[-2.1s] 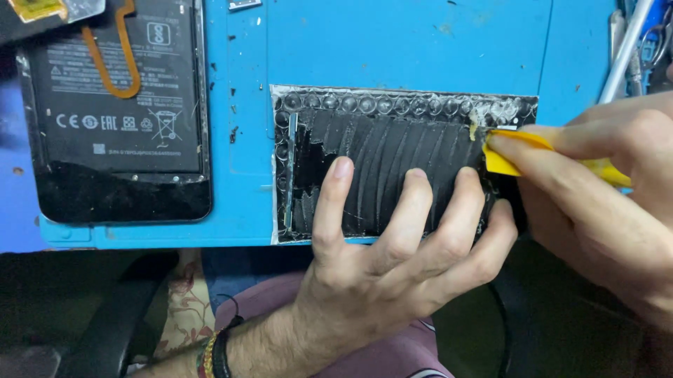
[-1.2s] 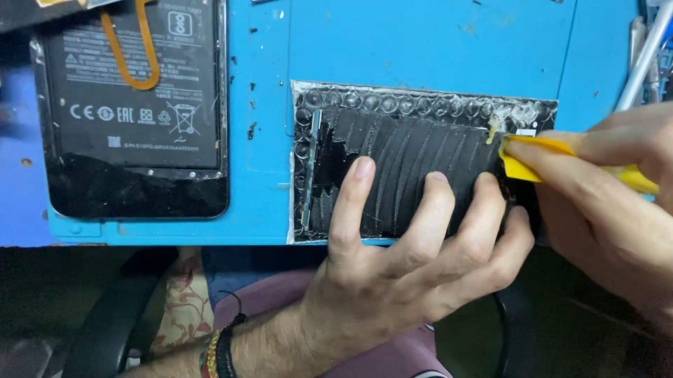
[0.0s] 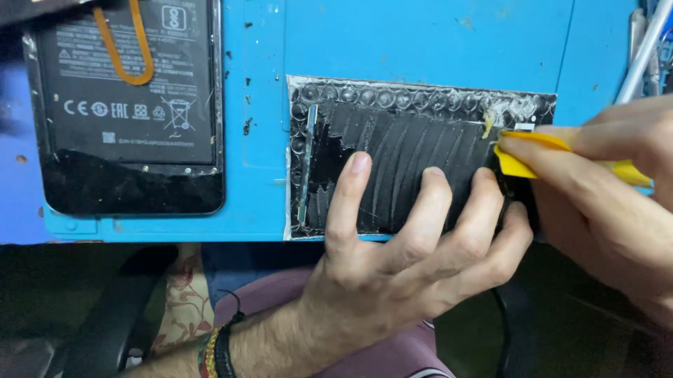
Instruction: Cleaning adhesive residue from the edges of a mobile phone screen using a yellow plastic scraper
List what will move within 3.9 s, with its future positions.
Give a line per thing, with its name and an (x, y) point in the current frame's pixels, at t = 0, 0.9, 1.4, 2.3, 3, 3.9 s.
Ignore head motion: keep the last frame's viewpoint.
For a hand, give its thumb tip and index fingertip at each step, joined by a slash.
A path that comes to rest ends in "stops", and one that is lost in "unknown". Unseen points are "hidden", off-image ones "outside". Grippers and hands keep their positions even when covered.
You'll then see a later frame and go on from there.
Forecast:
yellow plastic scraper: (540, 141) (537, 143) (547, 145) (548, 140) (531, 126) (530, 131)
right hand: (528, 160)/(502, 132) (525, 168)/(493, 134) (541, 152)/(508, 141) (546, 143)/(509, 136) (555, 151)/(517, 136) (545, 168)/(517, 137)

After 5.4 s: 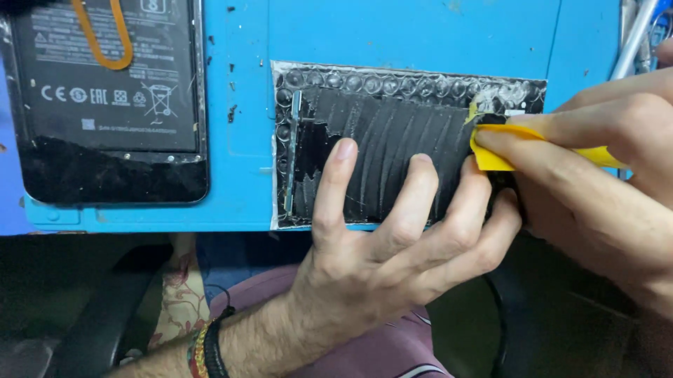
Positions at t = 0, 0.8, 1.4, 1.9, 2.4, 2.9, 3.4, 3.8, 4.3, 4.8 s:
yellow plastic scraper: (519, 133) (542, 137) (524, 124) (547, 121) (546, 120) (539, 130) (529, 134) (534, 119) (540, 127) (544, 138)
left hand: (480, 206)/(507, 185) (484, 202)/(503, 189) (483, 203)/(501, 177) (475, 199)/(500, 184) (473, 201)/(499, 185) (476, 209)/(498, 186) (479, 211)/(502, 185) (472, 204)/(500, 185) (463, 200)/(502, 188) (470, 198)/(505, 187)
right hand: (535, 163)/(505, 135) (544, 151)/(508, 130) (515, 150)/(489, 117) (534, 130)/(519, 112) (532, 122)/(514, 113) (526, 150)/(507, 123) (522, 151)/(491, 129) (526, 124)/(499, 118) (529, 139)/(501, 115) (541, 159)/(507, 131)

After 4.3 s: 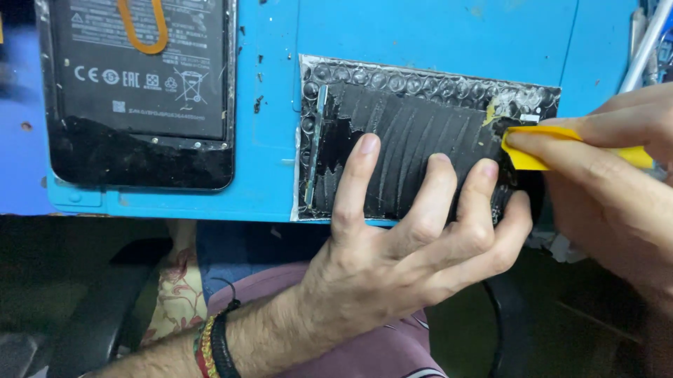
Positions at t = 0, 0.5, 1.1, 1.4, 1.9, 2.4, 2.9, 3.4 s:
yellow plastic scraper: (551, 134) (554, 145) (553, 139) (550, 143) (558, 139) (553, 157) (544, 160) (546, 156)
left hand: (476, 201)/(515, 190) (483, 199)/(518, 189) (482, 197)/(517, 190) (486, 202)/(520, 186) (480, 198)/(518, 190) (485, 197)/(520, 190) (490, 193)/(514, 192) (492, 192)/(517, 190)
right hand: (539, 145)/(514, 121) (550, 165)/(518, 137) (541, 144)/(521, 133) (535, 154)/(511, 138) (552, 146)/(531, 137) (539, 171)/(518, 152) (536, 177)/(516, 154) (539, 169)/(519, 150)

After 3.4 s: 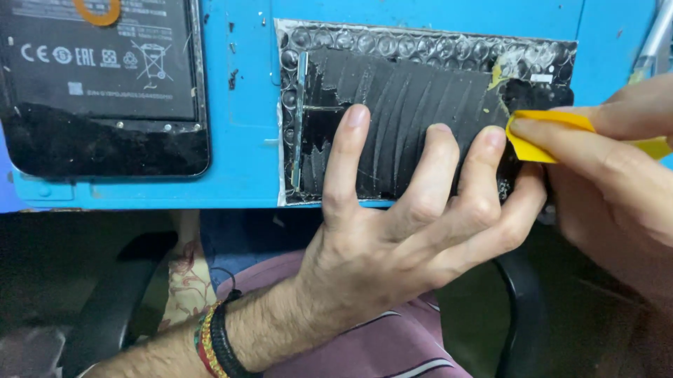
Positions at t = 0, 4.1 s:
yellow plastic scraper: (558, 120) (584, 128)
left hand: (497, 163)/(525, 158) (480, 226)/(550, 211)
right hand: (551, 135)/(528, 115) (592, 161)/(543, 125)

